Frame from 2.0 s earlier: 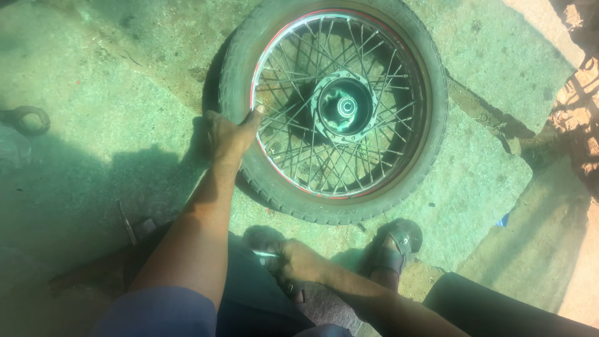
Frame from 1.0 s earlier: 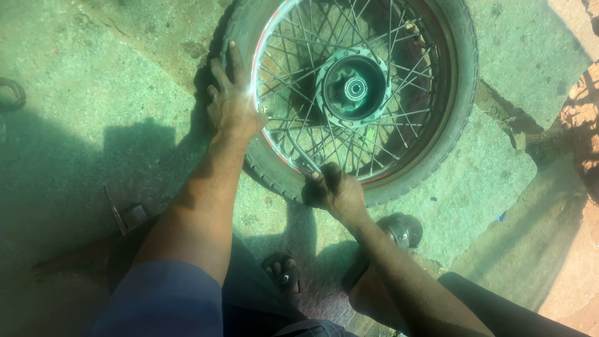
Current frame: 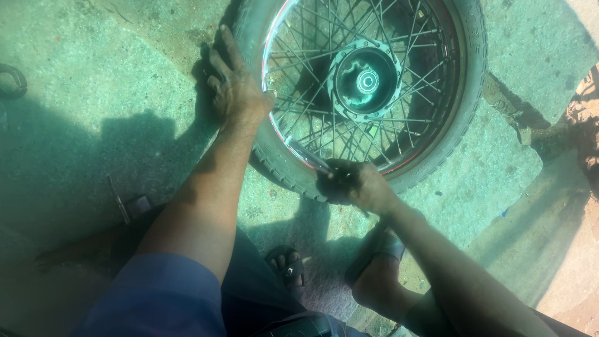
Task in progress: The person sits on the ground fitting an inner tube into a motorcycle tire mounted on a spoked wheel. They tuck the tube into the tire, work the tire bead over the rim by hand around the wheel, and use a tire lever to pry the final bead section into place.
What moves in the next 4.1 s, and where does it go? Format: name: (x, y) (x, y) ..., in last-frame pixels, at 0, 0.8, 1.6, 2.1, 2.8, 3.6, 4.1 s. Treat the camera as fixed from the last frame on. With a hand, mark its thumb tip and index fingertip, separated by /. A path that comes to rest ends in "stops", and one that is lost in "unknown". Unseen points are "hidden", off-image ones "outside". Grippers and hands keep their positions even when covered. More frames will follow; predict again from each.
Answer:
steel tire lever: (314, 161) (297, 153) (349, 186) (318, 175) (340, 128) (311, 118) (303, 119)
left hand: (269, 94)/(220, 27) (255, 61)/(217, 51) (256, 75)/(221, 70) (255, 67)/(220, 61) (271, 54)/(232, 74) (276, 50)/(235, 62) (275, 52)/(226, 44)
right hand: (338, 184)/(324, 159) (305, 160)/(303, 158) (367, 195)/(364, 196) (328, 200)/(327, 173) (335, 149)/(337, 156) (322, 144)/(325, 142) (309, 147)/(320, 148)

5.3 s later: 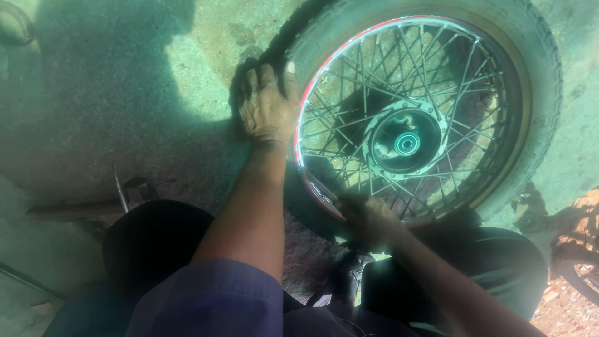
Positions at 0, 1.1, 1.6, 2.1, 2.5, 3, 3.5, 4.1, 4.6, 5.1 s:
spoked motorcycle wheel with tire: (410, 124) (408, 124) (403, 122) (404, 121) (401, 120) (401, 128) (403, 128) (406, 128) (402, 125) (393, 123)
steel tire lever: (329, 202) (367, 235) (373, 225) (372, 227) (349, 239) (321, 231) (294, 205) (352, 236) (378, 222) (378, 222)
left hand: (290, 64)/(265, 63) (297, 78)/(271, 71) (299, 78)/(271, 70) (299, 79)/(273, 73) (297, 79)/(270, 73) (289, 56)/(270, 45) (256, 81)/(236, 83) (255, 83)/(244, 83) (261, 84)/(244, 77) (262, 80)/(250, 79)
right hand: (340, 231)/(335, 204) (382, 253)/(378, 244) (390, 223)/(389, 234) (390, 229)/(383, 241) (344, 253)/(341, 258) (294, 224)/(279, 242) (247, 252)/(242, 247) (373, 255)/(364, 240) (397, 221)/(398, 225) (399, 224)/(394, 226)

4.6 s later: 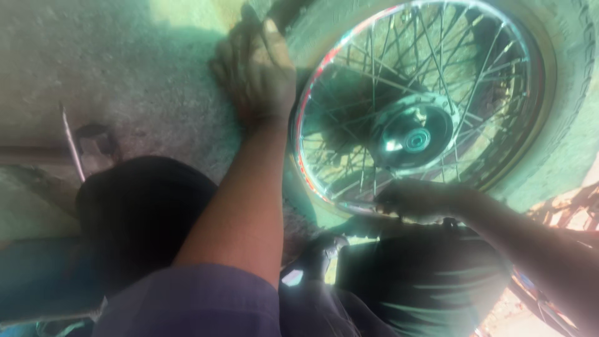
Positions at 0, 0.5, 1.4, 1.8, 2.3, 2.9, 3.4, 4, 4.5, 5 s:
spoked motorcycle wheel with tire: (421, 114) (414, 110) (421, 121) (410, 132) (410, 124) (417, 121) stops
steel tire lever: (363, 207) (364, 207) (339, 204) (326, 202) outside (359, 6) (366, 130) (348, 190) (330, 204) (365, 199)
left hand: (272, 30)/(249, 15) (274, 25)/(256, 20) (284, 6)/outside (341, 12)/outside (331, 85)/(285, 33) (326, 82)/(276, 43) (325, 86)/(271, 38) (317, 125)/(255, 93) (324, 135)/(321, 95) (338, 132)/(289, 110)
right hand: (384, 209)/(382, 213) (385, 212)/(378, 214) (288, 233)/(284, 216) (342, 229)/(342, 204) (594, 89)/(592, 38) outside (369, 157)/(370, 148) (344, 214)/(327, 205) (325, 222)/(314, 224) (369, 223)/(366, 214)

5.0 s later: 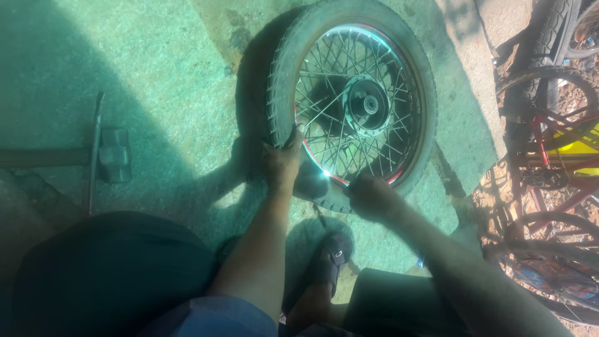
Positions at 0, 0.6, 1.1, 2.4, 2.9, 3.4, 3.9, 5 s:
steel tire lever: (341, 183) (352, 158) (326, 189) (307, 168) (271, 167) (324, 227) (361, 207) (359, 208)
left hand: (302, 127)/(261, 132) (294, 116)/(252, 128) (293, 104)/(248, 89) (287, 105)/(253, 63) (281, 86)/(245, 82) (278, 94)/(244, 89) (280, 93)/(245, 89) (282, 91)/(250, 90)
right hand: (351, 202)/(347, 199) (357, 179)/(364, 184) (337, 205)/(332, 188) (325, 179)/(312, 184) (228, 207)/(234, 202) (343, 256)/(341, 248) (385, 196)/(390, 205) (376, 204)/(376, 212)

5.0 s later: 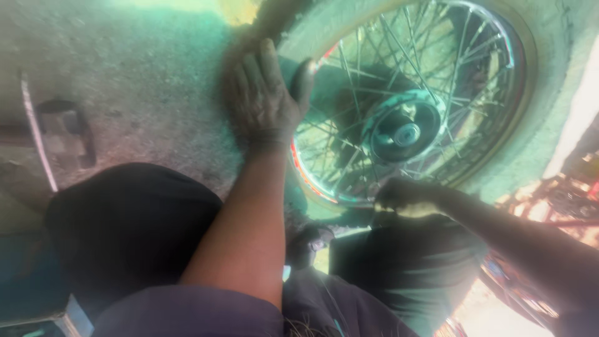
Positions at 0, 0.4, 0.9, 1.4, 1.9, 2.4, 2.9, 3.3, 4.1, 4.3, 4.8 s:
spoked motorcycle wheel with tire: (412, 108) (410, 109) (415, 114) (412, 114) (414, 114) (418, 112) (418, 125) (416, 119) (416, 122) (412, 122) (411, 119)
steel tire lever: (361, 202) (331, 215) (286, 160) (272, 214) (341, 196) (308, 210) (281, 134) (341, 205) (270, 205) (253, 192) (363, 203)
left hand: (310, 62)/(265, 44) (310, 53)/(263, 31) (304, 12)/outside (295, 29)/(267, 15) (300, 34)/(272, 22) (311, 24)/(284, 9) (331, 31)/outside (320, 41)/(295, 0) (324, 35)/outside (366, 25)/outside (323, 81)/(299, 32)
right hand: (381, 208)/(377, 212) (300, 227)/(300, 229) (248, 177)/(247, 172) (274, 226)/(280, 208) (352, 195)/(358, 202) (283, 206)/(275, 217) (232, 165)/(230, 160) (337, 217)/(337, 204) (260, 212)/(261, 216) (252, 205)/(257, 196) (376, 219)/(365, 201)

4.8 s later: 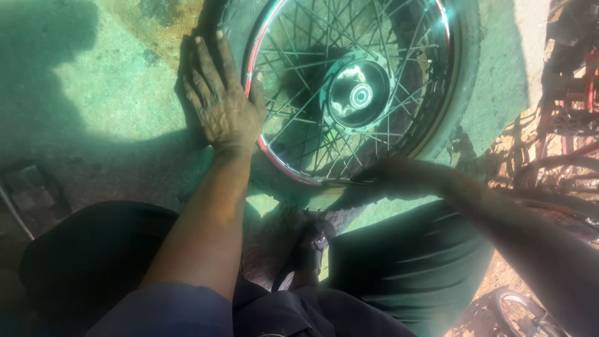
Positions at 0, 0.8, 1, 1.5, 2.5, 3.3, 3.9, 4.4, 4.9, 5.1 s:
spoked motorcycle wheel with tire: (352, 82) (354, 78) (355, 82) (353, 85) (357, 75) (358, 79) (356, 63) (343, 81) (339, 81) (340, 86)
steel tire lever: (346, 183) (318, 221) (317, 216) (236, 161) (300, 208) (307, 162) (293, 198) (236, 231) (506, 159) (470, 136)
left hand: (260, 77)/(215, 38) (255, 85)/(214, 46) (256, 80)/(216, 43) (240, 40)/outside (245, 53)/(209, 19) (256, 33)/outside (250, 58)/(217, 18) (261, 55)/outside (259, 59)/(210, 5) (259, 57)/(210, 3)
right hand: (363, 194)/(348, 180) (290, 234)/(289, 232) (288, 222)/(284, 225) (210, 230)/(216, 212) (295, 227)/(290, 233) (327, 178)/(322, 171) (291, 224)/(290, 214) (259, 251)/(254, 227) (511, 196)/(506, 171) (522, 147)/(507, 148)

